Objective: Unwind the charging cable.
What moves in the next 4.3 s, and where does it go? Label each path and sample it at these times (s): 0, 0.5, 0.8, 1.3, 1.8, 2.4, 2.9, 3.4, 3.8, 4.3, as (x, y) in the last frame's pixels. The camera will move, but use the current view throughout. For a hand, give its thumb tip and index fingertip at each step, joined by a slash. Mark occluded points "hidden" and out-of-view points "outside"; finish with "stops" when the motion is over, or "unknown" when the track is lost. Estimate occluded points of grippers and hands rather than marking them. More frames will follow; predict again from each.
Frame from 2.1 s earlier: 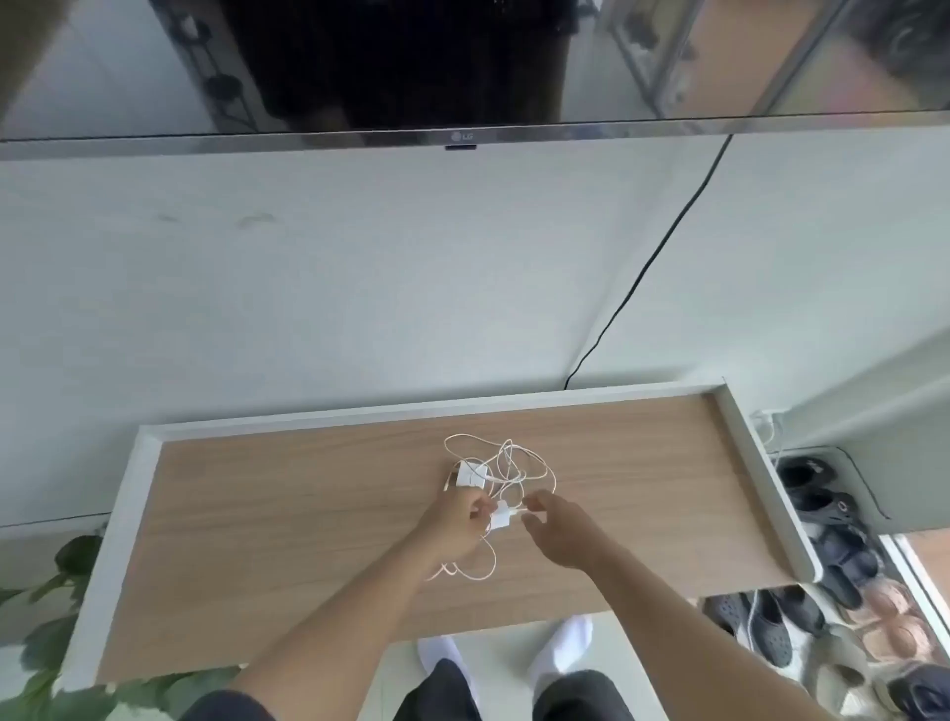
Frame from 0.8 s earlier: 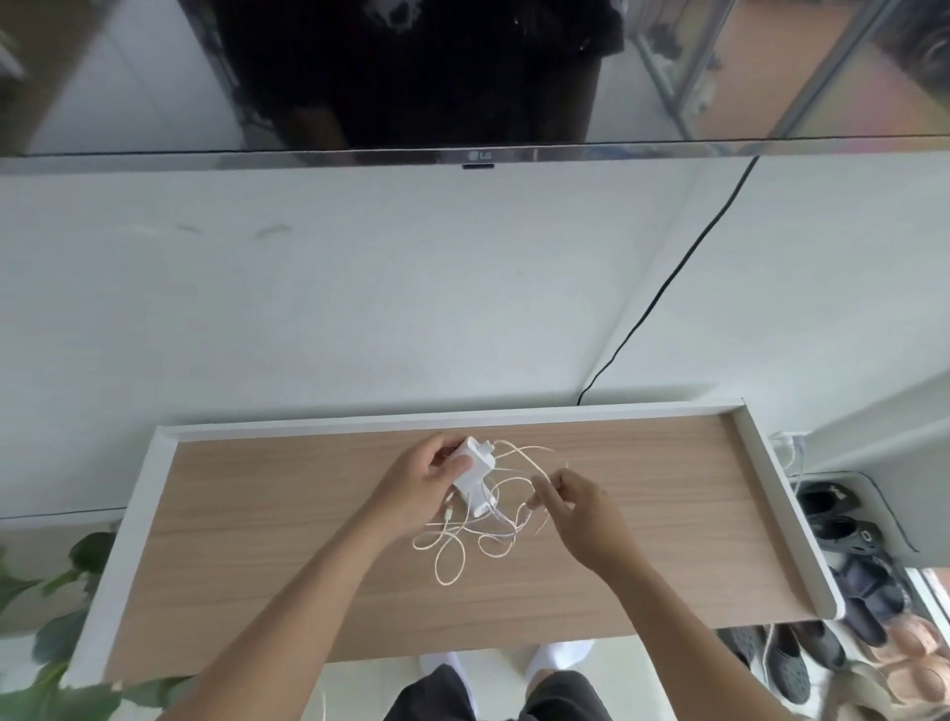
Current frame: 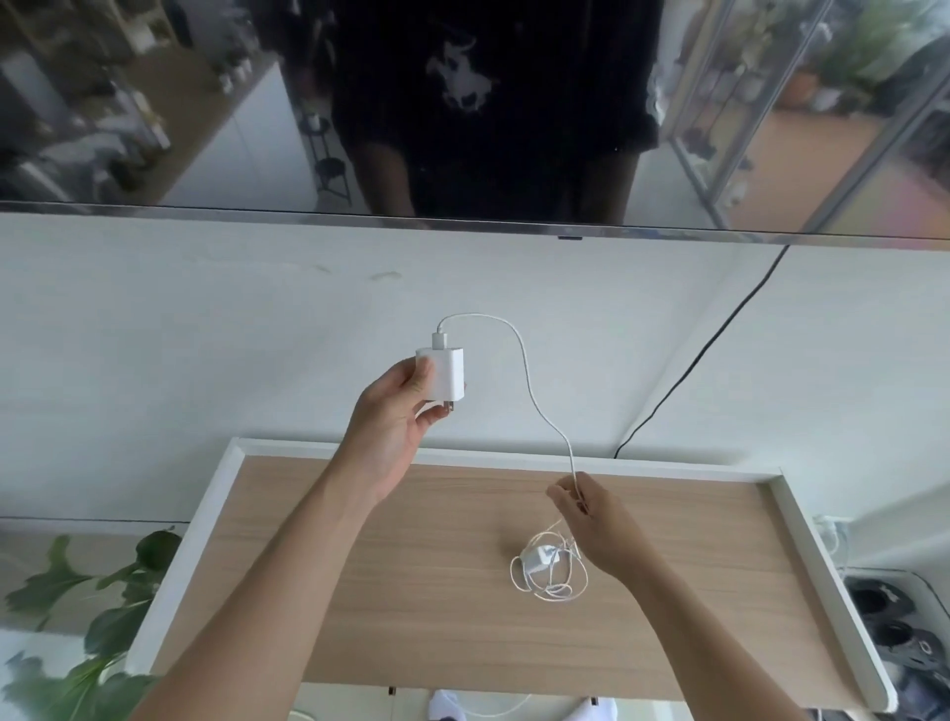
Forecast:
larger white charger with cable: (441, 373) (503, 474) (494, 447) (494, 446) (413, 344) (442, 344) (400, 325) (407, 453) (416, 470) (412, 417)
smaller white charger with cable: (539, 559) (539, 559) (539, 559) (539, 559) (539, 559) (476, 532) (486, 540) (486, 531) (494, 536) (497, 529)
left hand: (427, 362)/(448, 365) (502, 459)/(484, 461) (494, 434)/(478, 438) (491, 430)/(479, 437) (396, 334)/(400, 343) (424, 332)/(428, 339) (367, 312)/(392, 306) (418, 447)/(426, 441) (452, 440)/(450, 451) (425, 372)/(427, 383)
right hand: (555, 490)/(553, 503) (524, 481)/(531, 507) (508, 479)/(514, 509) (486, 483)/(489, 499) (576, 490)/(544, 472) (477, 472)/(498, 427) (461, 457)/(463, 465) (464, 436)/(480, 452) (450, 457)/(471, 463) (477, 459)/(482, 446)

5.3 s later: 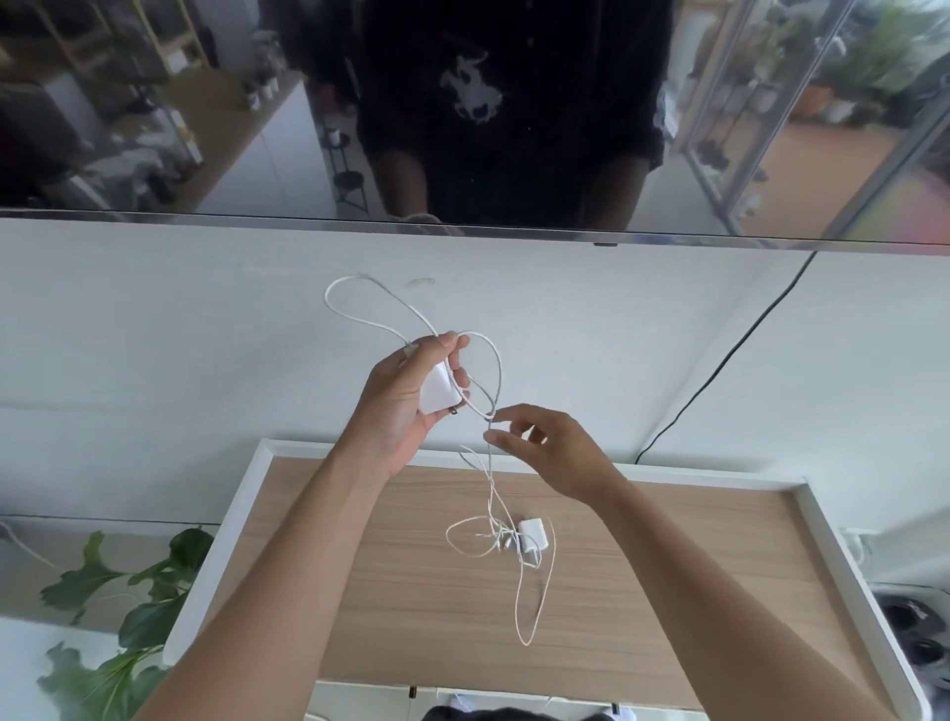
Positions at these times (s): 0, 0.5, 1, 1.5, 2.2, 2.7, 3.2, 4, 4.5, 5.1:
larger white charger with cable: (438, 385) (394, 345) (433, 424) (405, 519) (367, 571) (317, 606) (317, 602) (327, 593) (334, 594) (326, 598)
left hand: (456, 343)/(463, 352) (393, 290)/(400, 301) (460, 389)/(469, 395) (444, 499)/(440, 501) (407, 560)/(402, 576) (364, 592)/(362, 573) (422, 584)/(417, 597) (579, 619)/(570, 623) (602, 628)/(585, 635) (521, 534)/(525, 539)
right hand: (489, 433)/(489, 425) (516, 485)/(518, 466) (530, 416)/(503, 411) (592, 505)/(594, 528) (508, 584)/(519, 598) (499, 602)/(498, 601) (529, 606)/(530, 613) (615, 604)/(622, 614) (702, 587)/(698, 592) (630, 571)/(617, 550)

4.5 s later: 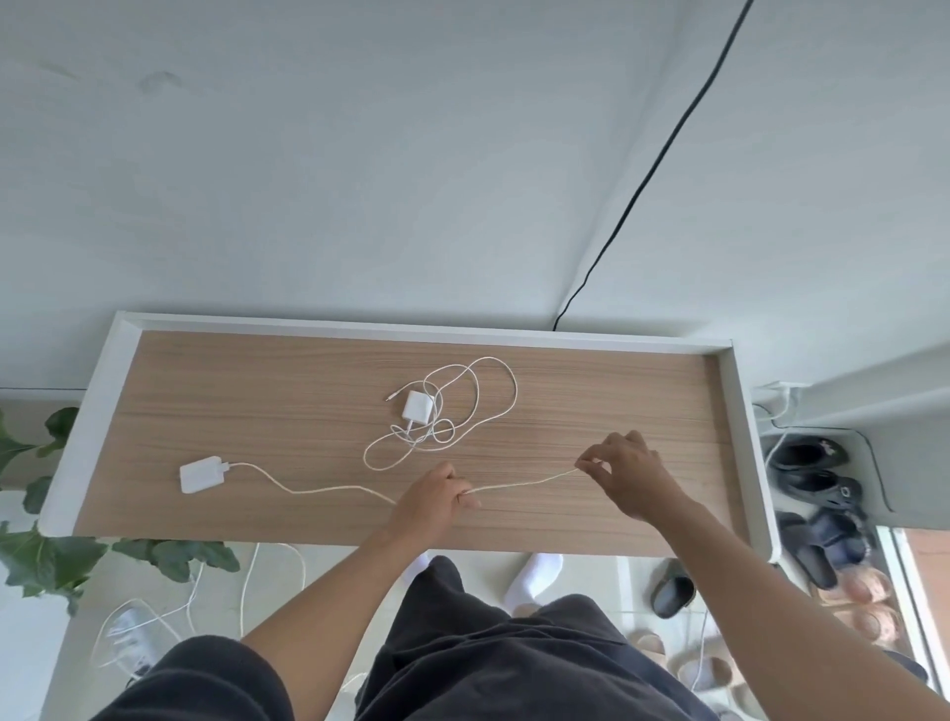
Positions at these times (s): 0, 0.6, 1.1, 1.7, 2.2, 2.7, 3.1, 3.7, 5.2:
smaller white charger with cable: (419, 407) (419, 407) (422, 403) (349, 330) (278, 330) (156, 333) (225, 374) (209, 405) (235, 404)
left hand: (477, 498)/(463, 502) (399, 412)/(405, 416) (432, 417)/(427, 392) (350, 332)/(340, 319) (279, 322)/(284, 302) (153, 299)/(162, 294) (251, 353)/(232, 336) (233, 417)/(233, 405) (240, 303)/(251, 285)
right hand: (580, 461)/(578, 464) (512, 445)/(505, 424) (459, 471)/(451, 446) (386, 394)/(397, 368) (330, 310)/(319, 327) (393, 336)/(401, 366) (398, 355)/(390, 370) (368, 394)/(357, 409) (399, 336)/(404, 342)

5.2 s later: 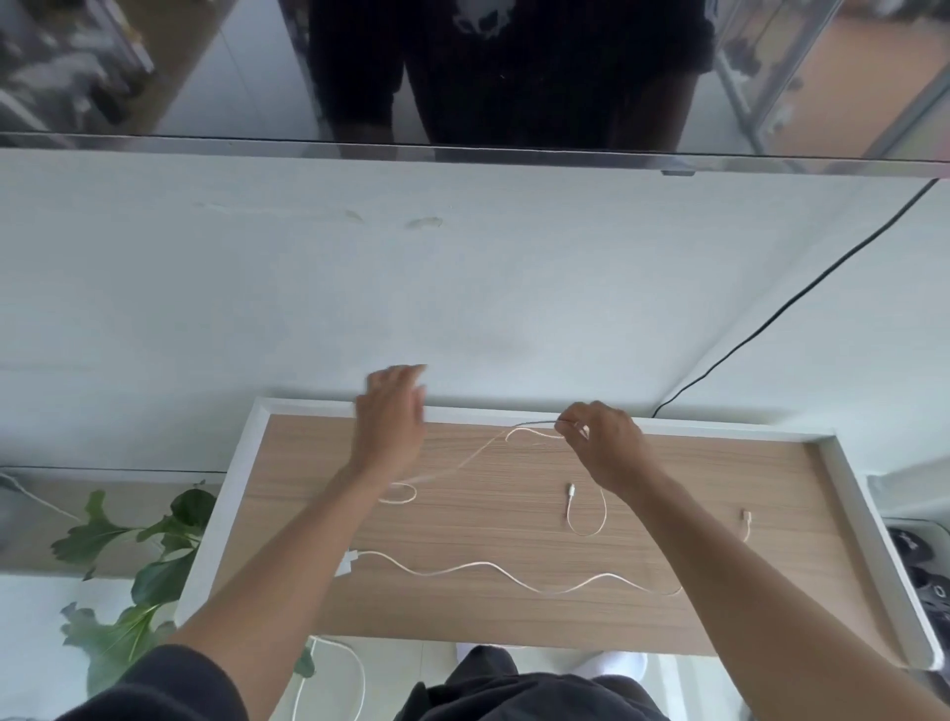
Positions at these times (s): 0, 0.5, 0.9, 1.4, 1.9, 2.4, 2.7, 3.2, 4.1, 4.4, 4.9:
smaller white charger with cable: (404, 488) (340, 500) (341, 500) (332, 496) (332, 498) (502, 379) (521, 363) (351, 504) (392, 509) (425, 513) (455, 517)
left hand: (418, 392)/(422, 376) (540, 444)/(539, 438) (501, 416)/(507, 424) (438, 399)/(450, 400) (479, 403)/(473, 403) (452, 386)/(460, 386) (464, 390)/(468, 389) (567, 433)/(560, 428) (656, 434)/(653, 440) (684, 416)/(684, 421) (735, 388)/(722, 391)
right hand: (564, 424)/(564, 429) (543, 436)/(556, 402) (601, 437)/(590, 409) (683, 448)/(658, 437) (670, 401)/(660, 406) (769, 391)/(759, 380) (789, 375)/(828, 335) (586, 438)/(604, 387) (760, 412)/(751, 394) (853, 392)/(844, 376) (850, 446)/(834, 456)

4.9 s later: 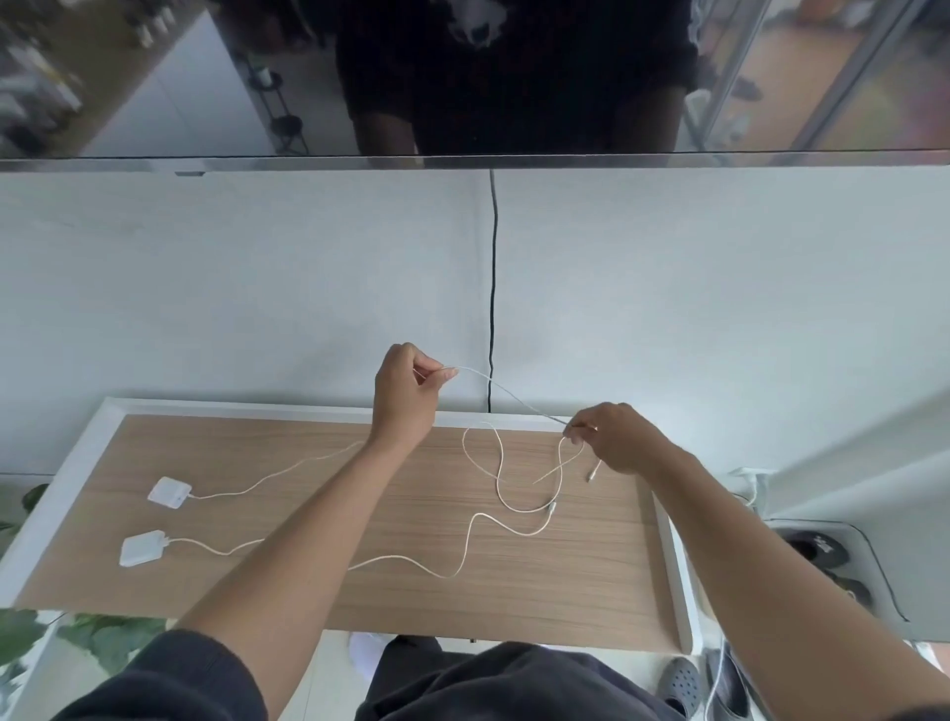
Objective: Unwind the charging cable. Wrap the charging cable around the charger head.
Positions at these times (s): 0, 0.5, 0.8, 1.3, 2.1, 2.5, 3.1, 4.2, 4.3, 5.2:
larger white charger with cable: (142, 549) (142, 549) (142, 549) (142, 549) (142, 549) (142, 549) (122, 541) (138, 520) (144, 500) (110, 395)
smaller white charger with cable: (169, 492) (178, 489) (172, 488) (183, 485) (186, 483) (171, 486) stops
left hand: (447, 373)/(429, 376) (444, 397)/(430, 399) (443, 391)/(430, 392) (411, 387)/(397, 391) (461, 420)/(446, 404) (380, 454)/(382, 438) (151, 557)/(155, 539) (179, 543)/(165, 531) (183, 521)/(172, 506) (155, 415)/(180, 403)
right hand: (578, 428)/(569, 438) (587, 367)/(599, 367) (586, 370)/(611, 372) (628, 454)/(624, 463) (609, 400)/(615, 395) (538, 449)/(534, 432) (304, 522)/(312, 506) (243, 538)/(258, 552) (240, 513)/(264, 531) (195, 428)/(180, 432)

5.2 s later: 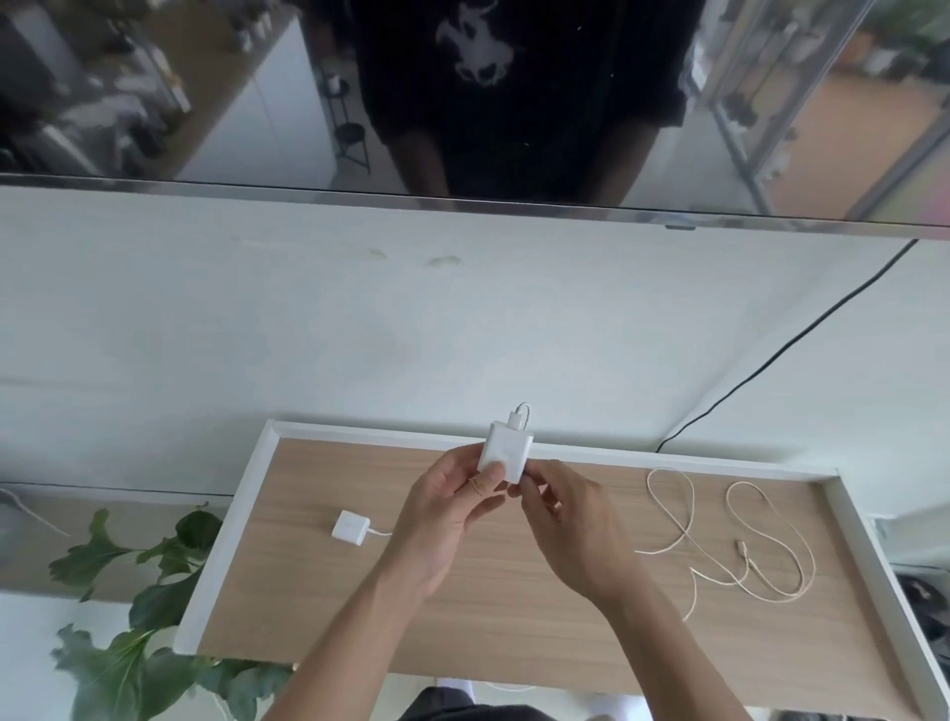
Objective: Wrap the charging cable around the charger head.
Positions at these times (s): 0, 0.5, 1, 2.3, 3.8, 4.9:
larger white charger with cable: (506, 450) (477, 445) (532, 485) (519, 486) (532, 481) (521, 439)
left hand: (499, 468)/(502, 452) (475, 455)/(477, 435) (516, 482)/(533, 441) (497, 470)/(520, 445) (503, 473)/(513, 440) (497, 450)/(499, 411)
right hand: (529, 481)/(515, 485) (527, 489)/(522, 488) (553, 454)/(547, 453) (555, 427)/(560, 445) (552, 435)/(553, 463) (548, 454)/(538, 476)

